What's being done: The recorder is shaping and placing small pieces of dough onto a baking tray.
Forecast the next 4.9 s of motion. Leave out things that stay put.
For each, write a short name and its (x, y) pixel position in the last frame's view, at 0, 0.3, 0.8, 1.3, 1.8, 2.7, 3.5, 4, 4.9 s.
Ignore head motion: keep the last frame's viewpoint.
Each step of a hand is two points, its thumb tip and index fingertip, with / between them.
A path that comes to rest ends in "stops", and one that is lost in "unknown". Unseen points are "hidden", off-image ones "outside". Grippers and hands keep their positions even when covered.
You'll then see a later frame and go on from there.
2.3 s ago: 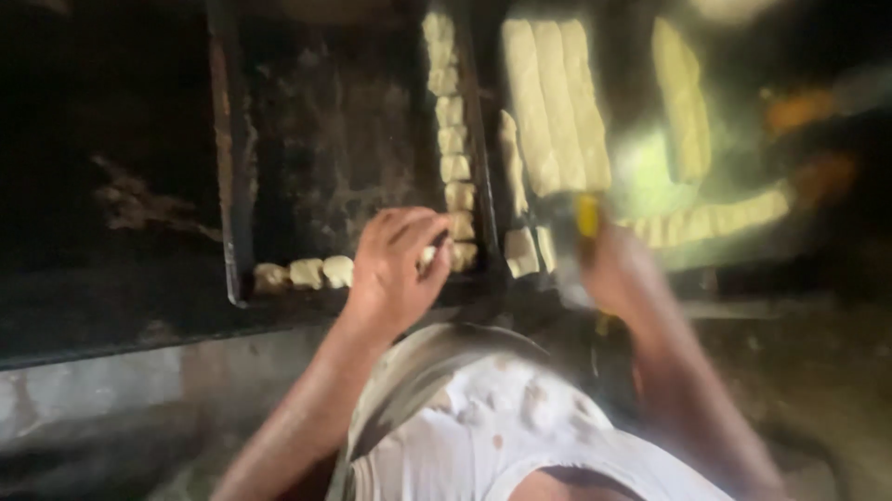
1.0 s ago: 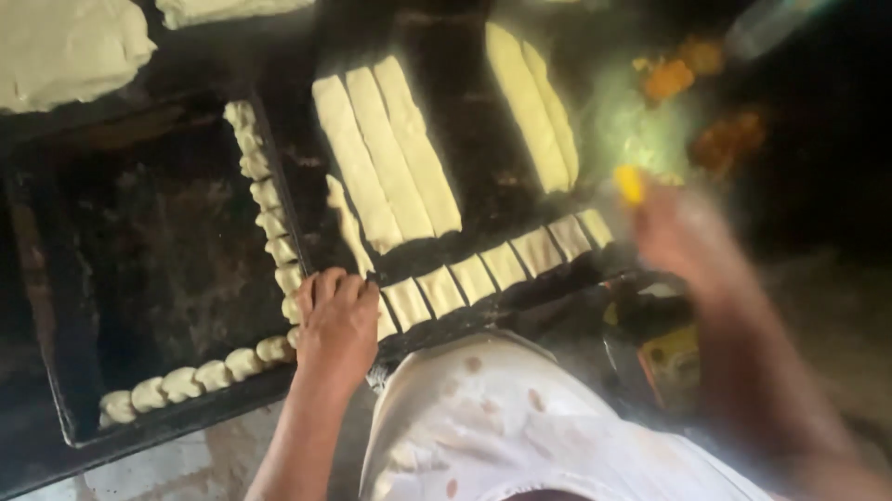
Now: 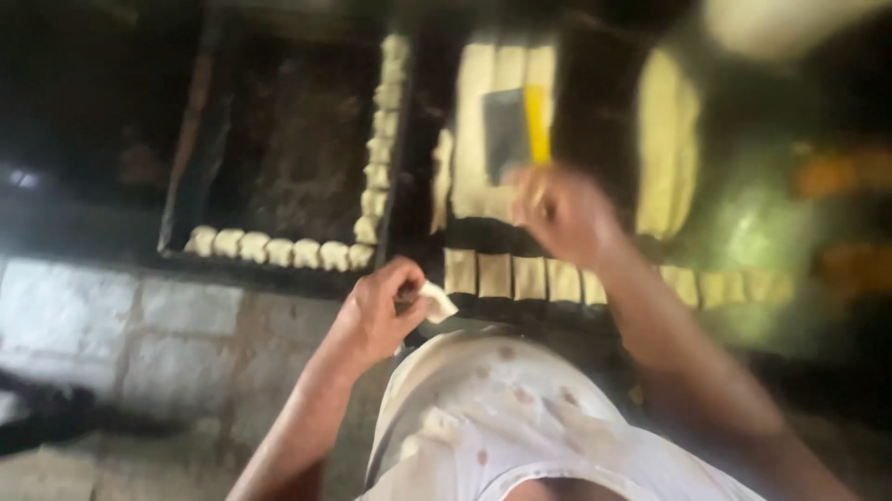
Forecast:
dough scraper with yellow handle: (516, 134) (452, 129) stops
small dough piece: (436, 301) (429, 268) (412, 248) (438, 244) (386, 217) (388, 194) (326, 275) (332, 257) (340, 231)
left hand: (424, 300)/(419, 287) (440, 284)/(423, 232) (424, 246)/(434, 234) (446, 263)/(439, 225) (422, 235)/(427, 209) (434, 201)/(444, 179) (361, 240)/(353, 201) (349, 245)/(354, 226) (360, 221)/(366, 215)
right hand: (516, 199)/(513, 187) (452, 270)/(448, 258) (458, 270)/(450, 254) (482, 254)/(481, 232) (475, 227)/(443, 221) (460, 229)/(449, 200) (412, 257)/(394, 232) (430, 199)/(421, 172) (523, 239)/(519, 228)

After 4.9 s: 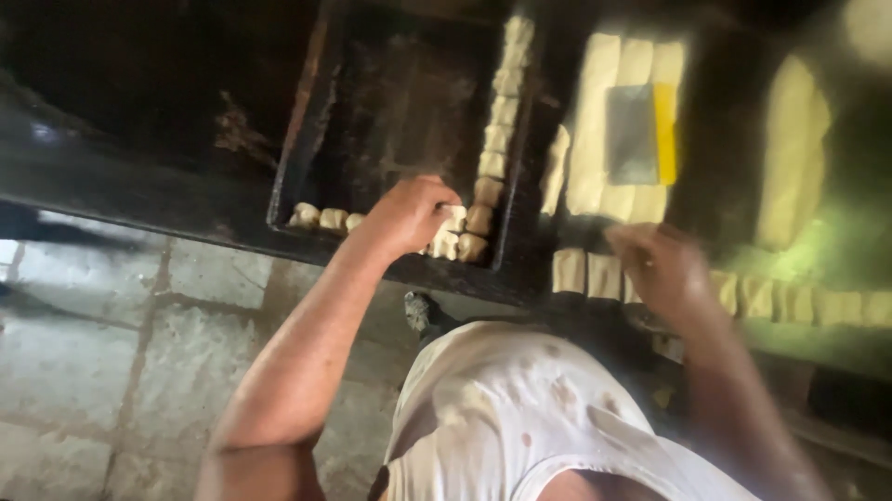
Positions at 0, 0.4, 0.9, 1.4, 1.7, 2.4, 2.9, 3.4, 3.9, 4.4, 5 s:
small dough piece: (452, 218) (443, 215) (431, 209) (415, 203) stops
small dough piece: (569, 271) (570, 274) (445, 183) (551, 217) (563, 218) (591, 225) (535, 217) (467, 238) (419, 216) (414, 208) (388, 196)
small dough piece: (604, 276) (604, 276) (604, 276) (604, 276) (604, 276) (604, 276) (604, 276) (604, 276) (604, 276) (604, 276) (507, 233)
left hand: (449, 211)/(455, 205) (502, 232)/(488, 194) (475, 202)/(471, 169) (556, 251)/(572, 231) (554, 237)/(551, 242) (570, 253)/(553, 252) (555, 235)/(566, 223) (476, 236)/(457, 186) (418, 221)/(424, 211) (418, 212)/(424, 202) (517, 263)/(517, 243)
right hand: (617, 243)/(614, 232) (573, 283)/(580, 268) (574, 215)/(566, 204) (579, 209)/(601, 188) (578, 229)/(589, 213) (592, 238)/(587, 219) (568, 245)/(578, 242) (517, 244)/(508, 222) (519, 166)/(512, 149) (649, 231)/(649, 213) (543, 260)/(544, 247)

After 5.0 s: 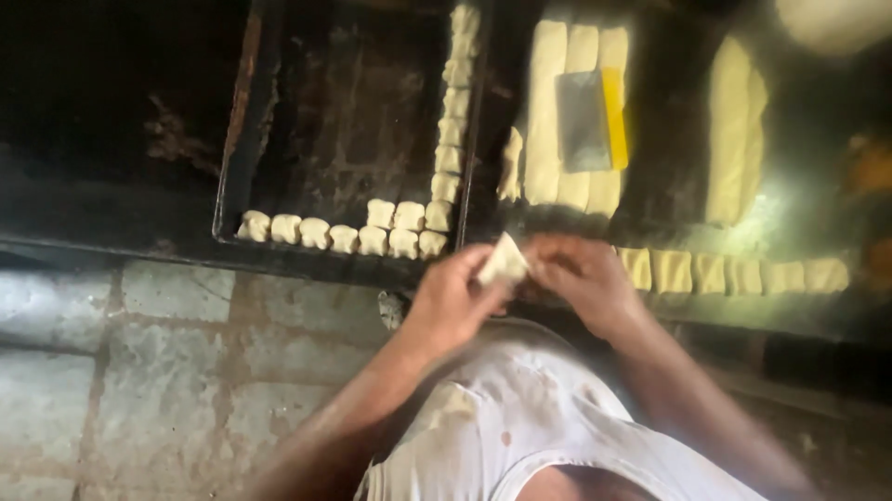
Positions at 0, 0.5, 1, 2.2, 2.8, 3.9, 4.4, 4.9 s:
small dough piece: (502, 260) (408, 178) (536, 220) (541, 247) (553, 258) (486, 257) (477, 224) (523, 223)
thin dough scrap strip: (510, 163) (530, 204) hidden (526, 281) stops
left hand: (508, 282)/(507, 259) (429, 188)/(421, 173) (532, 224)/(533, 211) (536, 236)/(534, 223) (551, 273)/(537, 258) (500, 261)/(516, 240) (491, 223)/(485, 193) (520, 228)/(514, 203)
right hand: (533, 275)/(534, 260) (553, 212)/(535, 206) (551, 287)/(542, 256) (564, 260)/(563, 245) (564, 256)/(554, 225) (512, 291)/(515, 263) (568, 259)/(570, 245) (540, 288)/(537, 279)

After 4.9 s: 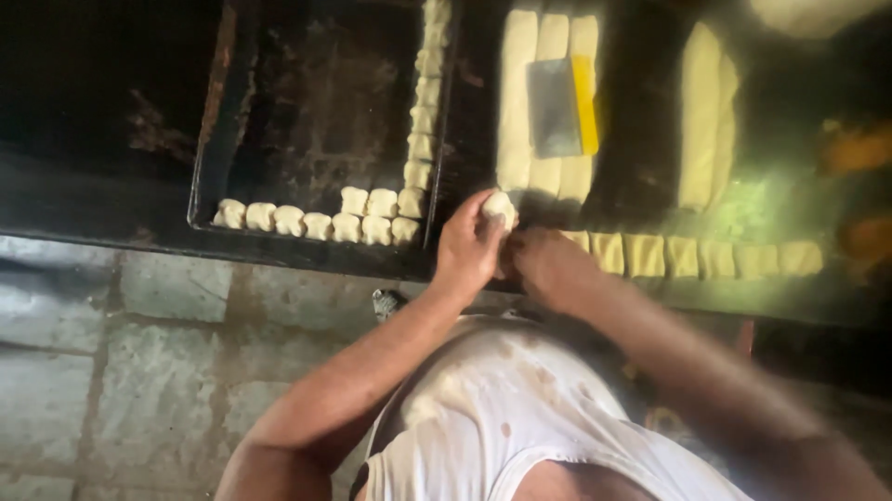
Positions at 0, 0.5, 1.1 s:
small dough piece: (499, 210) (510, 219) (447, 244)
left hand: (503, 218)/(497, 193) (503, 231)/(516, 206) (448, 245)/(442, 199)
right hand: (523, 278)/(520, 269) (542, 252)/(533, 225) (476, 246)/(444, 217)

